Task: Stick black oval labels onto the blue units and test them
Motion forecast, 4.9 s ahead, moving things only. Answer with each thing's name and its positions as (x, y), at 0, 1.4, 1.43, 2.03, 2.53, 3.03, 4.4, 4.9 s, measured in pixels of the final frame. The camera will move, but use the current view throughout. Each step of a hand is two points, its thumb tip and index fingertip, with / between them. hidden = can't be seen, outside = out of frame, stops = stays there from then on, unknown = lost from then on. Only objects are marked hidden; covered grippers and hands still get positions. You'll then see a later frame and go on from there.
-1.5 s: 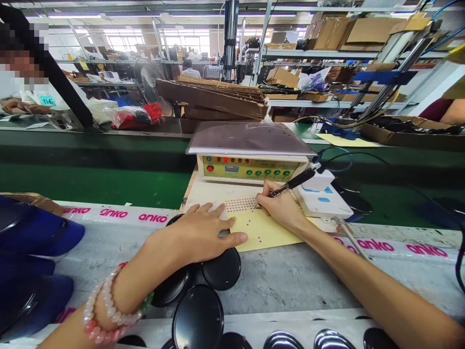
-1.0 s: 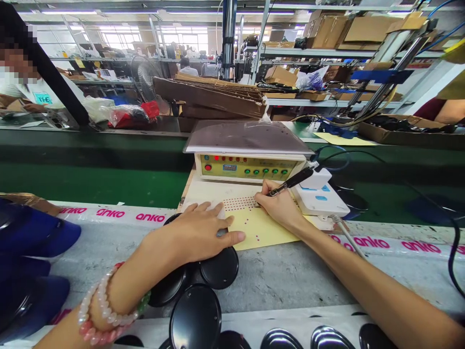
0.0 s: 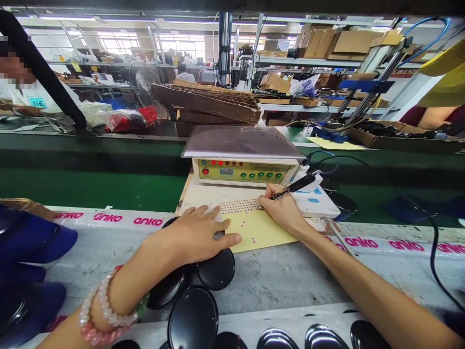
black pen: (291, 188) (253, 197) stops
left hand: (241, 237)/(230, 223) (243, 235)/(232, 226) (244, 235)/(232, 226) (240, 237)/(231, 227) (241, 238)/(231, 227) (242, 239)/(231, 229) outside unknown
right hand: (253, 190)/(268, 202) (228, 209)/(225, 212) (227, 209)/(224, 213) (226, 209)/(224, 215) (227, 206)/(227, 213) (222, 210)/(224, 210) unknown

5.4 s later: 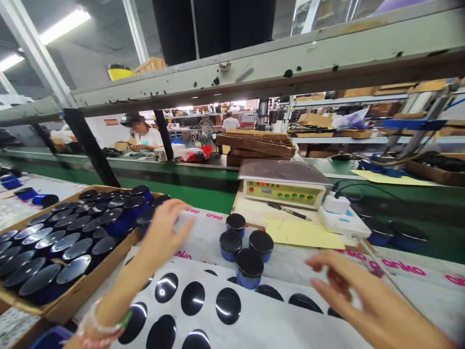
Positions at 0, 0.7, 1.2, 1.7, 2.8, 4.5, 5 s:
blue unit with black top: (249, 268) (249, 268) (249, 268) outside outside hidden hidden
blue unit with black top: hidden hidden hidden hidden hidden (391, 235) outside
black oval label: (228, 305) (228, 305) (269, 341) outside outside hidden hidden
left hand: (188, 221)/(186, 208) (199, 299)/(210, 281) (245, 283)/(238, 249) outside/(285, 327) outside/(289, 324) (261, 271)/(270, 255) (335, 296)/(347, 289)
right hand: (298, 280)/(291, 268) outside/(214, 317) (290, 343)/outside outside (317, 348)/outside (403, 225)/(404, 224) outside

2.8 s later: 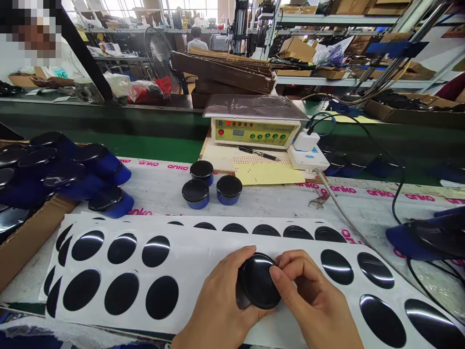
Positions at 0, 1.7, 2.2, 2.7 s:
blue unit with black top: hidden (347, 162) (462, 166) outside
left hand: (265, 303)/(252, 248) (227, 214)/(237, 197) (297, 222)/(309, 215) outside/(458, 233)
right hand: (274, 265)/(282, 286) (361, 152)/(362, 151) outside/(437, 165) outside

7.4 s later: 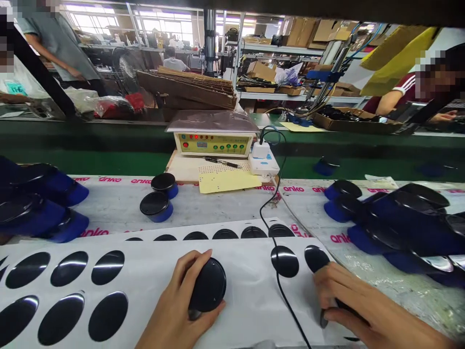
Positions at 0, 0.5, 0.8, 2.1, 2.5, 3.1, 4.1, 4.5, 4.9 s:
blue unit with black top: (207, 285) (231, 289) (233, 291) (232, 291) (220, 277) hidden hidden hidden hidden
blue unit with black top: (156, 207) (156, 207) (156, 207) (156, 207) (156, 207) (156, 207) (227, 263) (239, 271) (242, 270)
black oval label: (345, 312) (275, 298) (236, 290) (236, 289) (223, 273) hidden hidden hidden hidden
black oval label: (285, 261) (285, 261) (285, 261) (285, 261) (285, 261) (285, 261) (292, 268) (289, 288) (245, 270)
left hand: (208, 292)/(209, 253) (243, 321)/(222, 247) (241, 325)/(225, 248) (240, 314)/(226, 250) (188, 259)/(176, 230) (146, 191)/(152, 185) (230, 270)/(236, 238) (242, 294)/(225, 234) (245, 299)/(230, 235)

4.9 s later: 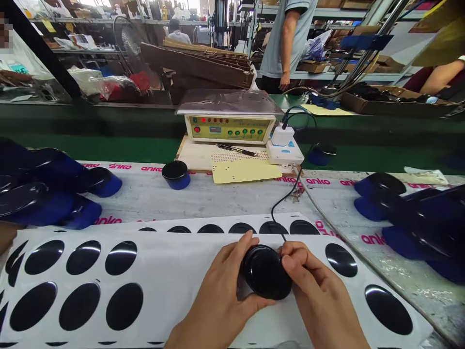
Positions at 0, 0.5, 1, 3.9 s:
blue unit with black top: (176, 174) (176, 174) (176, 174) (267, 286)
black oval label: (389, 309) (389, 309) (389, 309) (322, 315)
left hand: (265, 299)/(250, 232) (266, 296)/(253, 233) (266, 296)/(252, 235) (274, 315)/(257, 244)
right hand: (285, 255)/(287, 274) (278, 255)/(282, 273) (278, 256)/(282, 272) (365, 308)/(363, 326)

